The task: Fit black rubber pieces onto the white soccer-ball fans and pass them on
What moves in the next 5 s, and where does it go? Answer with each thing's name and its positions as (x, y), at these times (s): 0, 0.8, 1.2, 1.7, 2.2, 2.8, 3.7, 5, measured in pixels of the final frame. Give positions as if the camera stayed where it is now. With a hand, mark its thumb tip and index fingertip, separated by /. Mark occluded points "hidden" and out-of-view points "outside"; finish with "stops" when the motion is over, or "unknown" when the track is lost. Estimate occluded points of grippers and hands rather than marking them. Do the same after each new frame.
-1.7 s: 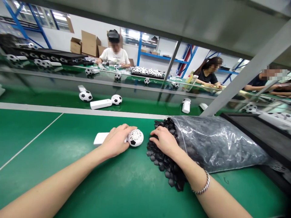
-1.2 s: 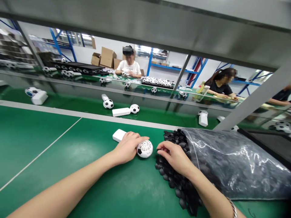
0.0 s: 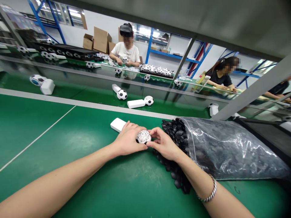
white soccer-ball fan: (136, 134) (138, 134) (141, 130) (141, 131) (141, 131) (142, 130) (142, 129) (145, 133)
black rubber piece: hidden hidden (154, 143) (152, 140) (144, 142) (145, 142) hidden hidden
black rubber piece: hidden hidden hidden hidden hidden hidden (151, 148) (142, 141)
left hand: (147, 147)/(147, 132) (146, 150)/(146, 132) (145, 145)/(149, 131) (141, 145)/(148, 132) (145, 147)/(148, 132) (144, 144)/(147, 128) (144, 142)/(143, 128) (142, 145)/(146, 129)
right hand: (148, 143)/(150, 137) (156, 146)/(156, 142) (156, 145)/(155, 144) (154, 139)/(151, 140) (148, 143)/(146, 143) (146, 141)/(148, 142) (153, 149)/(151, 149) (145, 140)/(143, 140)

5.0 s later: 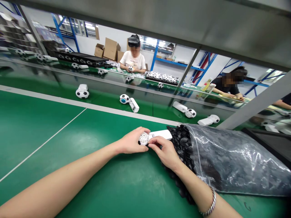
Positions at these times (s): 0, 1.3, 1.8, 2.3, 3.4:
white soccer-ball fan: (151, 137) (121, 97) (127, 101) (133, 100) (133, 100)
left hand: (147, 149)/(151, 133) (123, 103)/(119, 96) (128, 109)/(123, 99) (150, 110)/(149, 101) (162, 142)/(164, 126)

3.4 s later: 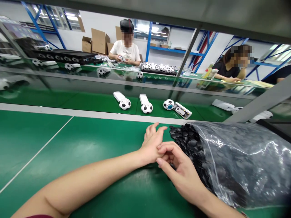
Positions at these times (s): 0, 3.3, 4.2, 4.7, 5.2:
white soccer-ball fan: hidden outside outside (54, 89) (89, 93)
left hand: (166, 150)/(167, 129) (91, 131)/(85, 120) (73, 108)/(66, 99) unknown

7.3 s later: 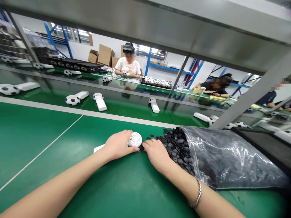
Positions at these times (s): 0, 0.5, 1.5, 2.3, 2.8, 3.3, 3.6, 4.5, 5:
white soccer-ball fan: (129, 142) (126, 140) (133, 141) (137, 139) (142, 134) (137, 134) (135, 135) stops
black rubber piece: (142, 147) (137, 151) (139, 148) (137, 147) (127, 143) stops
black rubber piece: hidden hidden hidden hidden hidden (148, 140) (147, 142) (137, 147) (136, 147)
left hand: (138, 147)/(133, 135) (134, 146)/(132, 132) (139, 153)/(140, 132) (140, 149)/(140, 136) (121, 139)/(136, 132) (137, 149)/(139, 132) stops
right hand: (146, 148)/(144, 148) (138, 153)/(138, 150) (143, 147)/(139, 148) (140, 148)/(139, 137) (151, 140)/(150, 139) (147, 141)/(148, 140) (147, 141)/(148, 140) (138, 148)/(140, 150) (138, 148)/(138, 135)

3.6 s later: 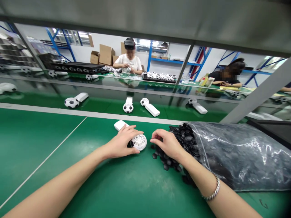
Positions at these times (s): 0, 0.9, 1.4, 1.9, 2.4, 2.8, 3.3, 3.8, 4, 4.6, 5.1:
black rubber piece: (151, 141) (141, 148) (140, 148) (137, 148) (132, 150) hidden hidden hidden hidden hidden hidden
left hand: (139, 152)/(144, 134) (141, 152)/(144, 133) (140, 150)/(144, 133) (140, 152)/(144, 136) (139, 151)/(144, 139) (140, 154)/(145, 140) (140, 151)/(146, 142) (141, 153)/(144, 143) (143, 152)/(144, 143) (135, 150)/(138, 134) (133, 151)/(140, 136)
right hand: (152, 140)/(153, 140) (142, 148)/(145, 150) (142, 148)/(141, 135) (154, 144)/(154, 141) (154, 145)/(153, 147) (145, 146)/(142, 148) (143, 148)/(145, 148) (153, 135)/(154, 135) (153, 139)/(152, 137) (159, 136)/(155, 135) (145, 147)/(142, 147)

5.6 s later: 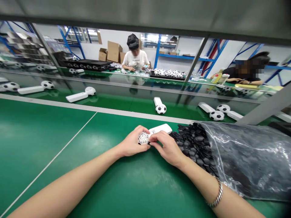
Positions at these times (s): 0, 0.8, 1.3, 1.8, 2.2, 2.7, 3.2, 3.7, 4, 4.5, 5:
white soccer-ball fan: (150, 135) (145, 123) (126, 94) stops
white soccer-ball fan: (83, 94) (83, 94) (83, 94) (114, 104) (140, 111) (147, 136) (140, 138) (143, 143) (144, 143) (144, 143) (148, 142)
black rubber piece: hidden hidden hidden hidden hidden hidden (159, 151) (154, 144) (155, 140) (148, 148) (149, 147)
left hand: (147, 145)/(148, 135) (142, 132)/(142, 121) (116, 92)/(115, 92) unknown
right hand: (151, 143)/(149, 142) (154, 147)/(153, 145) unknown

